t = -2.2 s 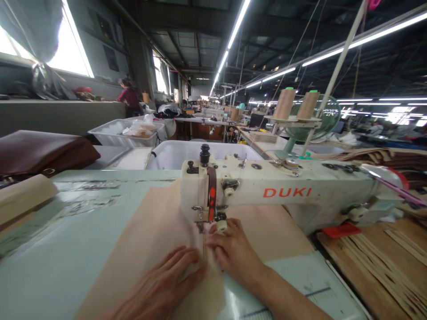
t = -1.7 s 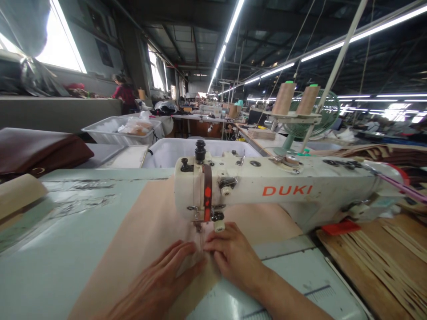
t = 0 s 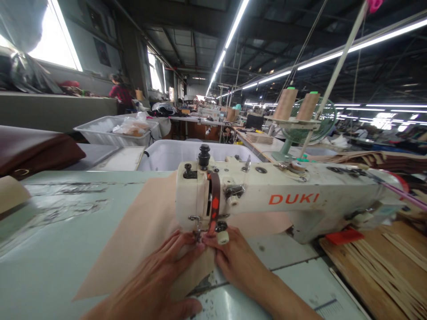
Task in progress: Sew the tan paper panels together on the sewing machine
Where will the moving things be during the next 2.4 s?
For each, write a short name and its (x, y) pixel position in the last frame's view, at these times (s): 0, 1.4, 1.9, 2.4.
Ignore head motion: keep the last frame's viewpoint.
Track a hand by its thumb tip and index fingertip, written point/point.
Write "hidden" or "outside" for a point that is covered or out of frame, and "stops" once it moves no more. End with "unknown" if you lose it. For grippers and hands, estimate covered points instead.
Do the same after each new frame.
tan panel with zipper: (183, 231) (235, 249) (234, 247) (235, 265)
sewing machine handwheel: (399, 187) (399, 187) (406, 191) outside
left hand: (196, 307)/(205, 247) (206, 273)/(212, 248) (197, 264)/(210, 251) (187, 284)/(207, 276)
right hand: (218, 252)/(202, 248) (385, 143)/(373, 154) (420, 174)/(373, 183) (424, 147)/(411, 152)

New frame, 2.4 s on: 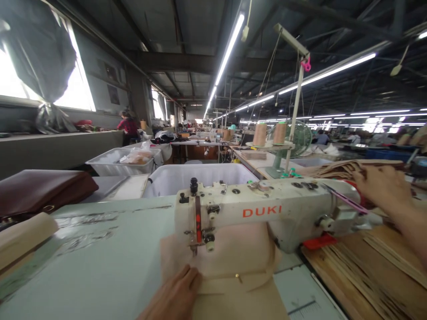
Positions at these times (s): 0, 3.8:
tan panel with zipper: (227, 276) (228, 253)
left hand: (186, 294)/(203, 288) outside/(201, 286)

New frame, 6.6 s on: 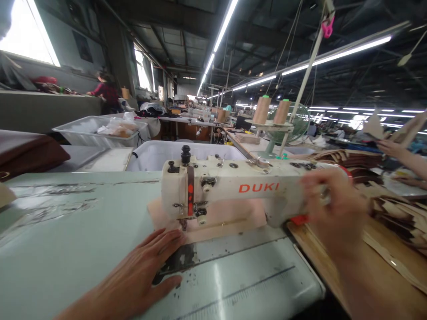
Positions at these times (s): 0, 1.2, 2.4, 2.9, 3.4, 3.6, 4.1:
tan panel with zipper: (213, 219) (217, 213) (251, 248) (228, 286) (235, 300) (236, 294) (235, 314)
left hand: (176, 274)/(187, 238) (176, 273)/(190, 234) (164, 310)/(177, 274) unknown
right hand: (261, 199)/(261, 204) (196, 237)/(186, 232) (218, 284)/(214, 263) (196, 315)/(187, 312) outside outside outside

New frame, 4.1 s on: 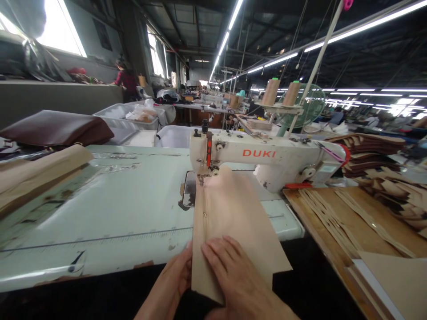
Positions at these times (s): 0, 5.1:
tan panel with zipper: (234, 222) (223, 202)
left hand: (194, 242)/(206, 246) (201, 232)/(210, 212)

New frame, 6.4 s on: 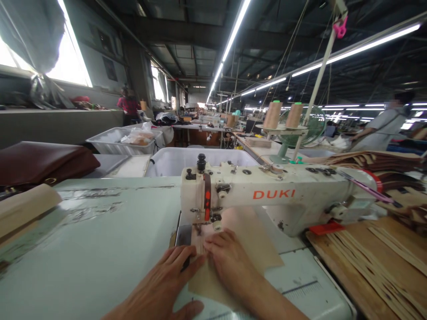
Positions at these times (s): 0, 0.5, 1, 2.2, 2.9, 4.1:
tan panel with zipper: (237, 240) (234, 235) (235, 231) (231, 232) (231, 278) (237, 265)
left hand: (198, 301)/(208, 257) (196, 292)/(206, 251) (199, 283)/(207, 243) (201, 273)/(207, 239) (197, 275)/(199, 241) (198, 284)/(200, 239)
right hand: (209, 253)/(200, 250) (210, 249)/(200, 245) (213, 244)/(201, 238) (218, 232)/(212, 223) (203, 253)/(205, 231) (211, 249)/(205, 231)

